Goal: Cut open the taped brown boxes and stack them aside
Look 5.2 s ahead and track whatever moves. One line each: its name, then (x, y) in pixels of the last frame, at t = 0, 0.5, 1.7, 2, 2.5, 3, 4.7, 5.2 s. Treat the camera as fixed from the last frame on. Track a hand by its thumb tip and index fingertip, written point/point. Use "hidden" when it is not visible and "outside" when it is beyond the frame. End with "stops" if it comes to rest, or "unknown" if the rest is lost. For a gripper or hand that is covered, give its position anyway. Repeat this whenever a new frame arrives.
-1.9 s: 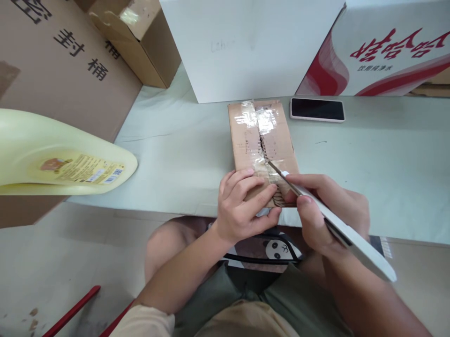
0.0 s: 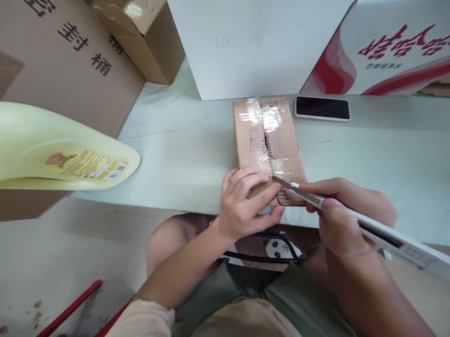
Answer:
small taped brown cardboard box: (269, 152) (271, 152) (252, 133) (237, 141) (254, 140) (257, 138) (274, 206) (266, 197)
white utility knife: (362, 226) (368, 206) (296, 163) (301, 160) (317, 147) stops
left hand: (284, 207)/(278, 188) (284, 208)/(276, 188) (225, 168)/(207, 150) (191, 146)/(170, 143) (207, 154)/(195, 139) (208, 152)/(211, 152) unknown
right hand: (322, 196)/(300, 195) (357, 186)/(323, 178) (292, 174)/(285, 162) (277, 180)/(269, 176) (292, 183)/(291, 150) (282, 176)/(286, 164) (391, 183)/(321, 191) (363, 176)/(314, 184)

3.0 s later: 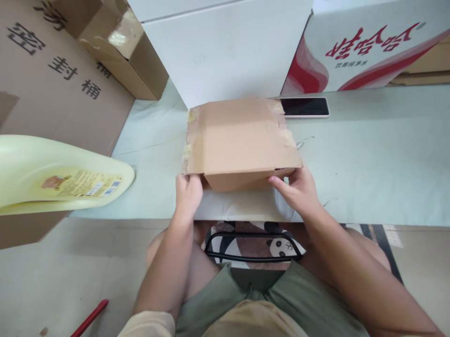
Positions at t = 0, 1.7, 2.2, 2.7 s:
small taped brown cardboard box: (240, 143) (259, 206) (253, 198) (253, 195)
right hand: (267, 176)/(272, 164) (355, 173)/(302, 187) (332, 170)/(296, 181) (292, 162)/(305, 135)

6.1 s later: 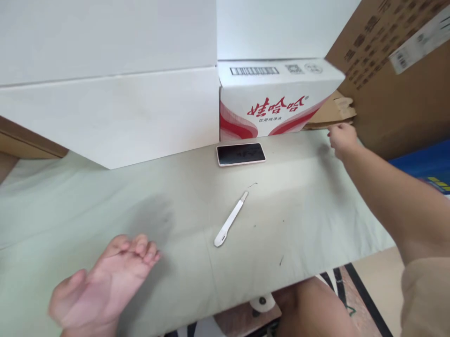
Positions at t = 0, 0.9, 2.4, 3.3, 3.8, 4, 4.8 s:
taped brown cardboard box with notched flaps: (28, 140) (28, 140) (180, 267) (186, 258) (179, 267) (181, 262) (168, 232)
left hand: (74, 274)/(114, 254) outside outside/(19, 295) outside outside/(72, 286) outside/(97, 276) outside/(40, 268)
right hand: (329, 122)/(326, 128) outside outside (211, 306)/(210, 298) (214, 330)/(184, 336) (214, 334)/(184, 331) (213, 279)/(205, 254)

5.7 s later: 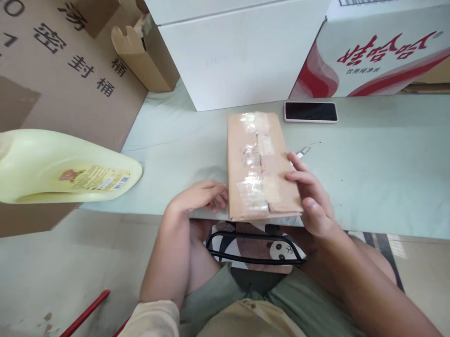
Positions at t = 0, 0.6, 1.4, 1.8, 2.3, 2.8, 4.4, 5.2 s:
white utility knife: (300, 155) (300, 155) (292, 163) (291, 163) (361, 161) (329, 237) (327, 257) (329, 256)
taped brown cardboard box with notched flaps: (262, 166) (251, 175) (251, 175) (252, 175) (253, 175) stops
left hand: (232, 186)/(221, 197) (230, 183)/(234, 167) (229, 181)/(234, 166) (229, 181)/(234, 165) (230, 180)/(235, 165) stops
right hand: (301, 202)/(283, 180) (277, 207)/(272, 189) (278, 181)/(279, 169) (291, 177)/(287, 168) (329, 172)/(348, 157) (336, 248)/(331, 255) (308, 245)/(304, 256) (315, 245)/(309, 253)

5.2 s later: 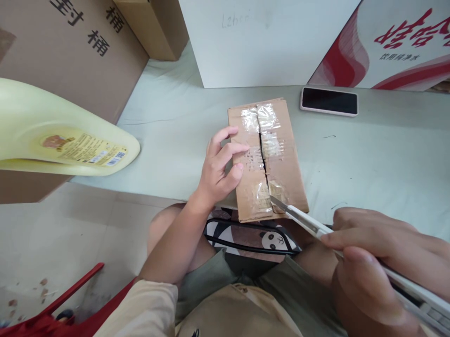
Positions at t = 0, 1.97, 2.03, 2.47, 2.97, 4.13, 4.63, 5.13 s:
white utility knife: (357, 256) hidden hidden (359, 276) (377, 217) hidden hidden (322, 186)
taped brown cardboard box with notched flaps: (267, 161) (267, 161) (268, 161) (267, 161) (267, 161) (286, 185) (282, 185) (282, 184)
left hand: (240, 166)/(248, 152) (241, 167)/(247, 151) (241, 166)/(247, 151) (241, 167)/(247, 151) (241, 176)/(247, 145) (260, 203)/(270, 168) stops

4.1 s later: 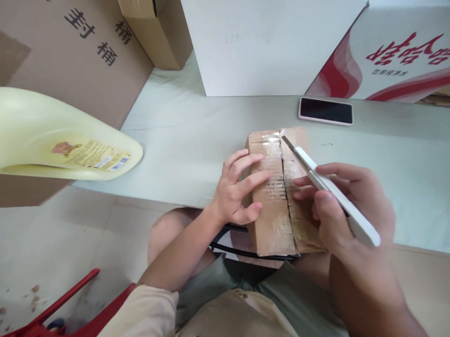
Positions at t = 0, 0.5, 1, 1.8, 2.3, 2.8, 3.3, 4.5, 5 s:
white utility knife: hidden hidden (320, 193) (339, 193) (324, 188) (328, 196) (359, 165) (380, 161) (331, 168)
taped brown cardboard box with notched flaps: (286, 192) (282, 192) (282, 190) (282, 191) (281, 191) (283, 191) (274, 184) hidden (287, 164)
left hand: (262, 209)/(271, 175) (260, 207)/(270, 175) (260, 207)/(270, 176) (258, 206)/(270, 174) (260, 205)/(270, 176) (260, 205)/(270, 175) (241, 182)/(253, 164) unknown

